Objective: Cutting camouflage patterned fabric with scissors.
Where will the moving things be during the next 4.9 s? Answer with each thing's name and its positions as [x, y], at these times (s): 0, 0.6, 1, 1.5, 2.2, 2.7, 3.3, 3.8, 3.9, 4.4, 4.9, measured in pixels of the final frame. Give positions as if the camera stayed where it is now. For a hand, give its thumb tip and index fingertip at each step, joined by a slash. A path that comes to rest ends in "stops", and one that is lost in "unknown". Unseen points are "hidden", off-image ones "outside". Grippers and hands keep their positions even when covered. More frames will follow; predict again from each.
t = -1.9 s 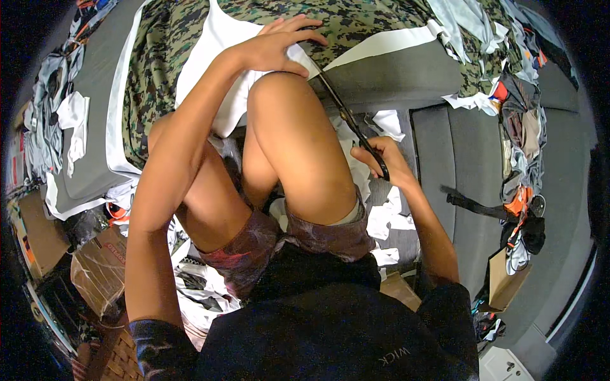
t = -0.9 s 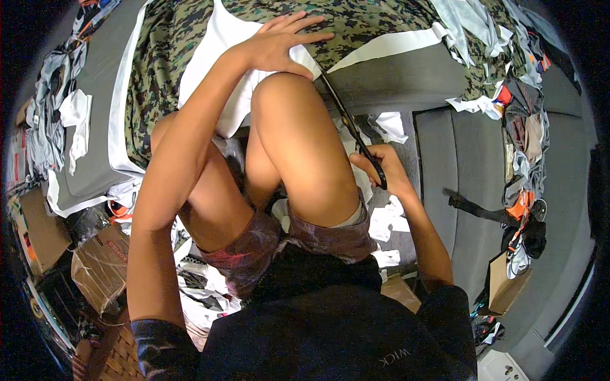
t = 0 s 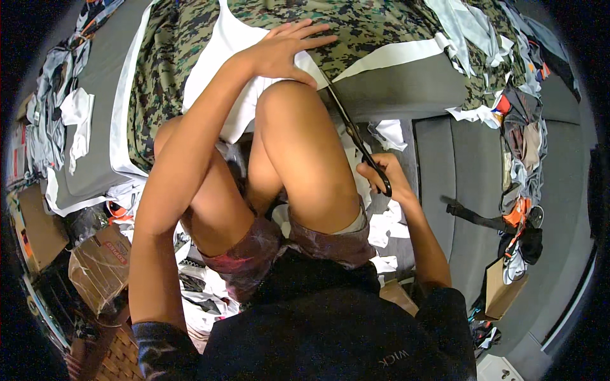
large black scissors: [355, 135] [352, 126] [353, 126] [351, 126] [349, 115] [348, 112] stops
right hand: [357, 168]/[371, 181] [353, 158]/[370, 174] [354, 157]/[374, 173] [353, 159]/[373, 177] [355, 148]/[370, 161] [354, 141]/[372, 161] [355, 140]/[375, 159] stops

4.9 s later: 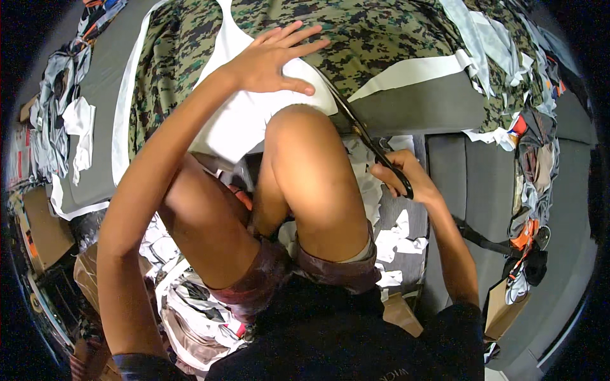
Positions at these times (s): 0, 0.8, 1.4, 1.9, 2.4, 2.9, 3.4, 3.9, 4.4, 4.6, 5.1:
large black scissors: [361, 132] [360, 116] [360, 114] [360, 113] [362, 111] [369, 113] [357, 92] stops
camouflage fabric with white borders: [310, 29] [310, 34] hidden hidden hidden [306, 31] [298, 34] [300, 36] stops
right hand: [371, 170]/[390, 186] [373, 154]/[396, 166] [373, 153]/[397, 167] [375, 152]/[401, 166] [379, 150]/[405, 164] [388, 151]/[413, 164] [377, 127]/[408, 143] unknown

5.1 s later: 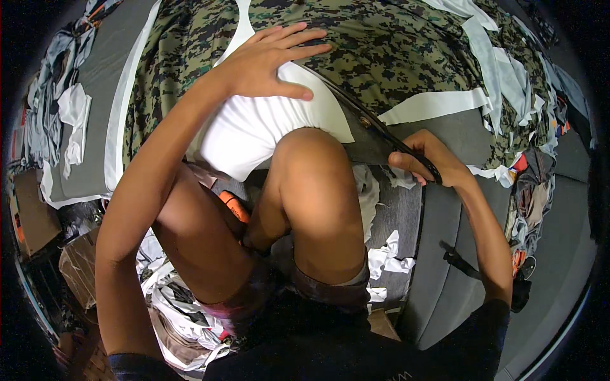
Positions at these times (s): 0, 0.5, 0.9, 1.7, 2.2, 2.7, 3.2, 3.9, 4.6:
large black scissors: [373, 120] [376, 118] [376, 117] [365, 98] [367, 95] [367, 97] [366, 98] [370, 106] hidden
camouflage fabric with white borders: [324, 53] [321, 55] [319, 56] [315, 52] [312, 49] [311, 50] [309, 50] [311, 48] hidden
right hand: [389, 158]/[418, 178] [393, 155]/[426, 172] [397, 156]/[430, 170] [389, 135]/[421, 147] [392, 130]/[421, 142] [390, 130]/[420, 143] [389, 131]/[424, 146] [392, 141]/[424, 155] unknown

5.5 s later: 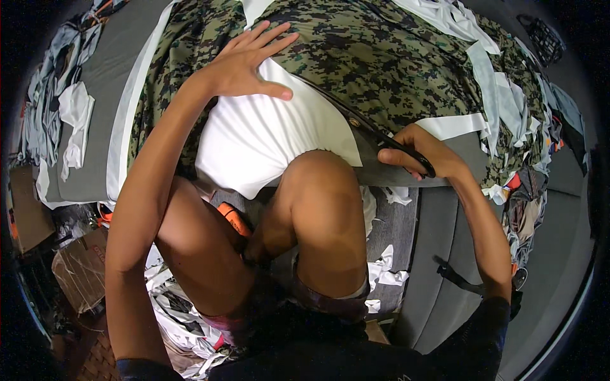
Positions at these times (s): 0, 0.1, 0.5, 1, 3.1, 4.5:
large black scissors: [362, 121] [362, 121] [363, 125] [356, 115] [340, 108] [331, 105]
right hand: [379, 156]/[414, 173] [379, 156]/[414, 173] [381, 161]/[414, 179] [373, 148]/[407, 167] [354, 141]/[392, 162] [343, 137]/[380, 162]

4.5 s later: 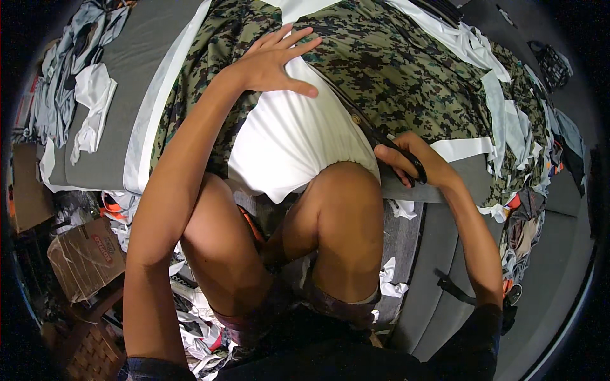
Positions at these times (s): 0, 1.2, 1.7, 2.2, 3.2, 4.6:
large black scissors: [364, 121] [362, 129] [351, 113] [346, 114] [347, 118] hidden
camouflage fabric with white borders: hidden [334, 70] [331, 68] hidden hidden [372, 77]
right hand: [374, 152]/[403, 177] [372, 162]/[397, 189] [361, 143]/[387, 172] [351, 146]/[380, 176] [351, 149]/[374, 180] [346, 284]/[343, 283]

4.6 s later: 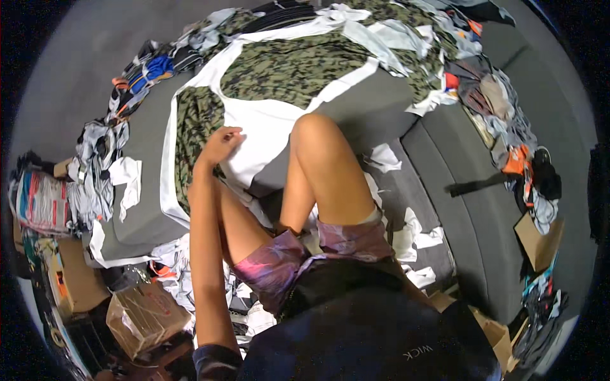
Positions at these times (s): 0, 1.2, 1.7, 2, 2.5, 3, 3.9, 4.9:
camouflage fabric with white borders: [267, 86] [251, 93] [249, 90] [247, 90] [241, 97] [254, 85] [270, 97] [275, 102]
left hand: [240, 137]/[240, 131] [272, 146]/[267, 127] [246, 138]/[247, 135] [226, 132]/[229, 126] [239, 141]/[241, 132] [250, 152]/[249, 151] [183, 145]/[174, 145] [243, 93]/[239, 83]
right hand: [380, 255]/[380, 258] [380, 240]/[379, 247] [383, 241]/[381, 248] [382, 238]/[380, 246] [389, 123]/[387, 129] [365, 87]/[365, 84] [386, 97]/[387, 95] [289, 65]/[289, 59]

